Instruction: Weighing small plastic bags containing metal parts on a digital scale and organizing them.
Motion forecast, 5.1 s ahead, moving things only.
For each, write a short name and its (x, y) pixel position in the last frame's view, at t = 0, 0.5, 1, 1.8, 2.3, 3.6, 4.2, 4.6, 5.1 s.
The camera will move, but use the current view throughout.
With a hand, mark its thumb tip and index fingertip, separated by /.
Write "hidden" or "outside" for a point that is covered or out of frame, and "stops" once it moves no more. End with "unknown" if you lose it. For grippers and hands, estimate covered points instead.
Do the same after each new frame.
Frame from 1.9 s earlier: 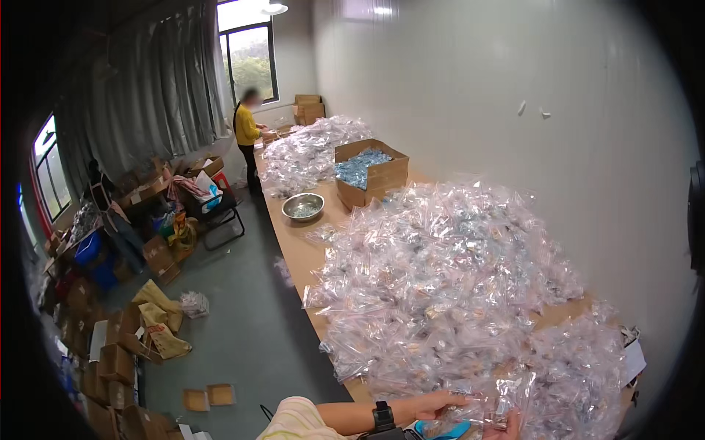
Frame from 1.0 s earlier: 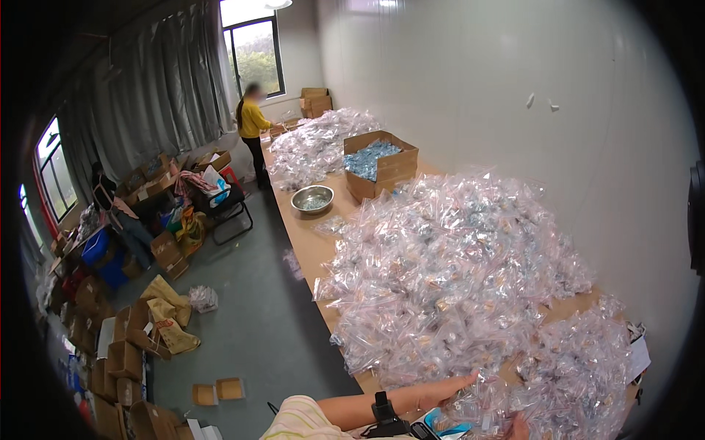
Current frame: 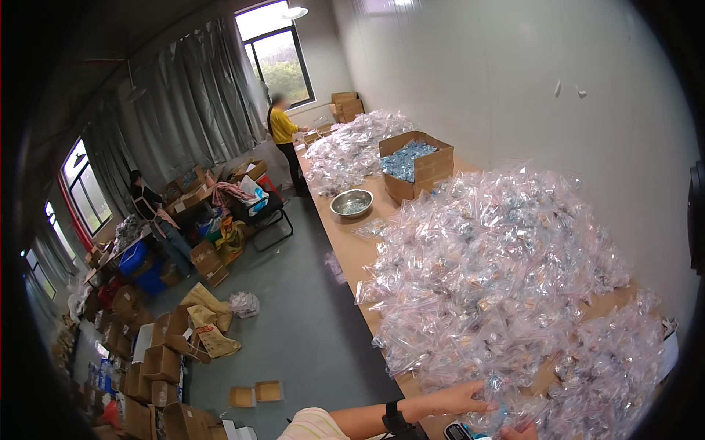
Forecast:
clear zip bag of hardware and dowels: (507, 409) (506, 403) (506, 401) (551, 410) (531, 416) (524, 417) (522, 413) (520, 411) (511, 415)
left hand: (492, 409)/(498, 396) (493, 417)/(502, 403) (494, 387)/(502, 384) (542, 373)/(545, 381) (525, 410)/(531, 400) (515, 421)/(521, 405) (513, 419)/(518, 405) (507, 412)/(512, 398) (510, 404)/(508, 408)
right hand: (503, 431)/(507, 423) (501, 422)/(504, 416) (521, 420)/(522, 415) (582, 428)/(567, 411) (547, 426)/(543, 418) (527, 433)/(517, 431) (526, 426)/(516, 424) (542, 423)/(522, 419) (519, 423)/(518, 416)

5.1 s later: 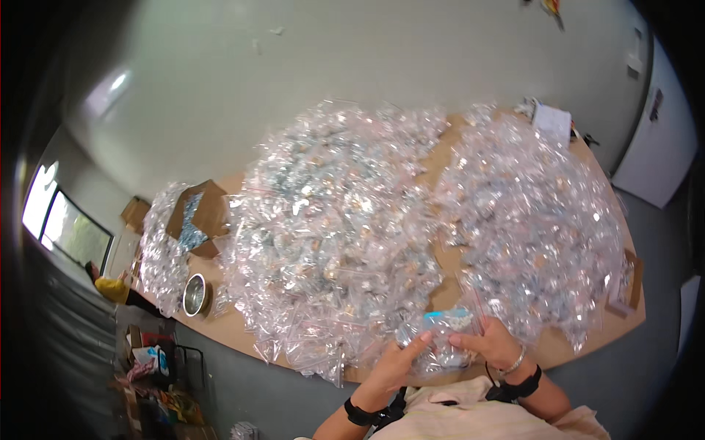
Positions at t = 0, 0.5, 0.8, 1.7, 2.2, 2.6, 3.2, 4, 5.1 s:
clear zip bag of hardware and dowels: (441, 338) (447, 327) (444, 325) (433, 320) (445, 328) (435, 318) (441, 319) (441, 321) (463, 315)
left hand: (426, 335)/(434, 333) (440, 337)/(443, 323) (440, 341)/(438, 324) (417, 323)/(424, 307) (427, 323)/(433, 304) (425, 325)/(423, 309) (431, 321)/(430, 314) (421, 343)/(422, 312) (425, 330)/(443, 324)
right hand: (453, 339)/(450, 331) (453, 336)/(456, 336) (451, 328)/(457, 327) (467, 296)/(457, 307) (493, 290)/(472, 302) (459, 327)/(455, 312) (472, 310)/(464, 298) (486, 333)/(477, 305) (466, 335)/(462, 320)

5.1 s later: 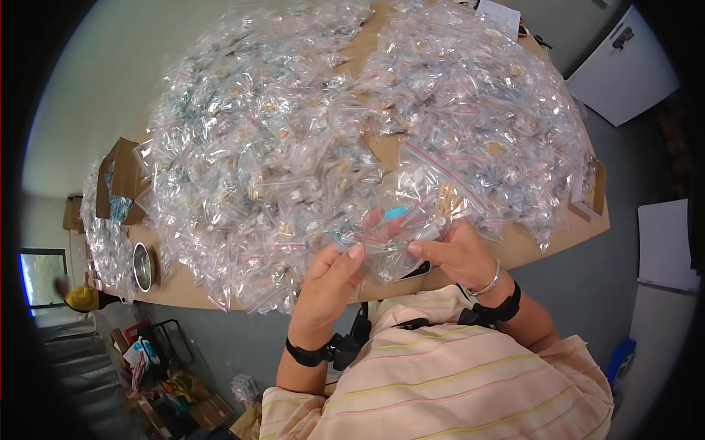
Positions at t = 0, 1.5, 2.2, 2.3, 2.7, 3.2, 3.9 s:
clear zip bag of hardware and dowels: (405, 218) (411, 224) (415, 231) (417, 228) (452, 215) (530, 222) hidden
left hand: (359, 247)/(381, 234) (387, 272)/(377, 221) (378, 262)/(377, 243) (378, 257)/(380, 247) (375, 247)/(379, 242) (350, 291)/(338, 270) (314, 272)/(315, 249)
right hand: (415, 242)/(406, 223) (426, 228)/(415, 209) (424, 238)/(410, 222) (429, 227)/(414, 216) (467, 203)/(454, 203) (529, 220)/(527, 217) (503, 185)/(488, 170)

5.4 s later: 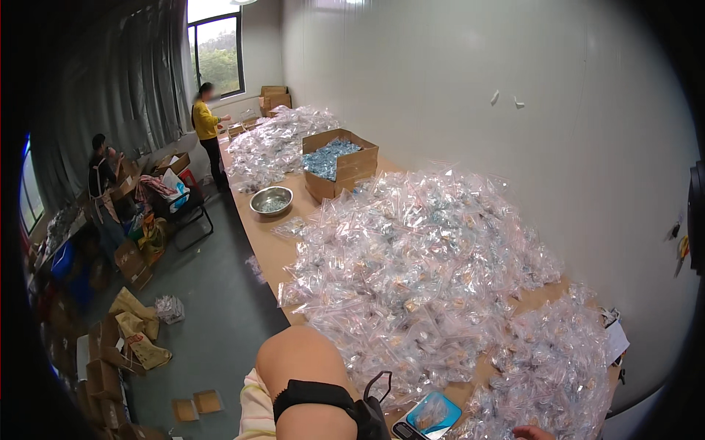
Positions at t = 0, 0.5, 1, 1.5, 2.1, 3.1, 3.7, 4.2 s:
small clear bag of metal parts: (432, 414) (432, 414) (432, 414) (432, 414) (432, 414) (436, 413) (437, 428) (429, 419)
right hand: outside/(516, 432) outside outside outside/(502, 434) outside/(502, 436) outside outside/(446, 417) (423, 422)/(440, 412)

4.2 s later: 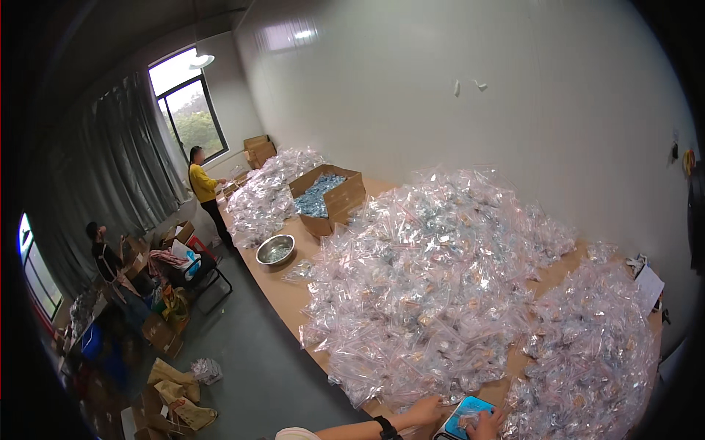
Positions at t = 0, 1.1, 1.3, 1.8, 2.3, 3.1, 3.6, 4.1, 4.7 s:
small clear bag of metal parts: hidden hidden hidden hidden (449, 345) (472, 405) (434, 409) (433, 424) (473, 419)
small clear bag of metal parts: hidden hidden hidden hidden hidden hidden hidden (477, 378) (492, 362)
left hand: (443, 413)/(443, 397) (399, 343)/(388, 318) (417, 352)/(415, 330) (414, 382)/(417, 364) (452, 378)/(454, 359) (478, 383)/(489, 370) (426, 428)/(429, 406) (418, 434)/(422, 419) (489, 395)/(499, 377)
right hand: (466, 426)/(482, 413) (524, 419)/(544, 399) (545, 413)/(554, 399) (555, 439)/(558, 431) unknown

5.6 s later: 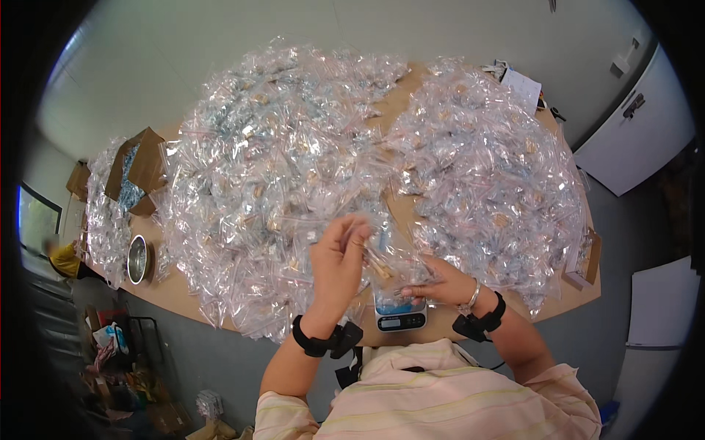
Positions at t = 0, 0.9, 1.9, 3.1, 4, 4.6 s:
small clear bag of metal parts: (377, 255) (395, 291) hidden hidden hidden hidden
small clear bag of metal parts: hidden (337, 316) (401, 304) (401, 304) hidden hidden
small clear bag of metal parts: hidden hidden hidden (358, 286) (399, 293) (399, 293)
left hand: (365, 230)/(361, 221) (336, 330)/(322, 312) (387, 253)/(380, 224) (359, 305)/(357, 290) (388, 263)/(383, 245) (350, 255)/(357, 237)
right hand: (405, 299)/(398, 260) (409, 298)/(405, 271) (508, 165)/(505, 145) (382, 278)/(374, 266) (521, 157)/(542, 131) (449, 276)/(445, 261)

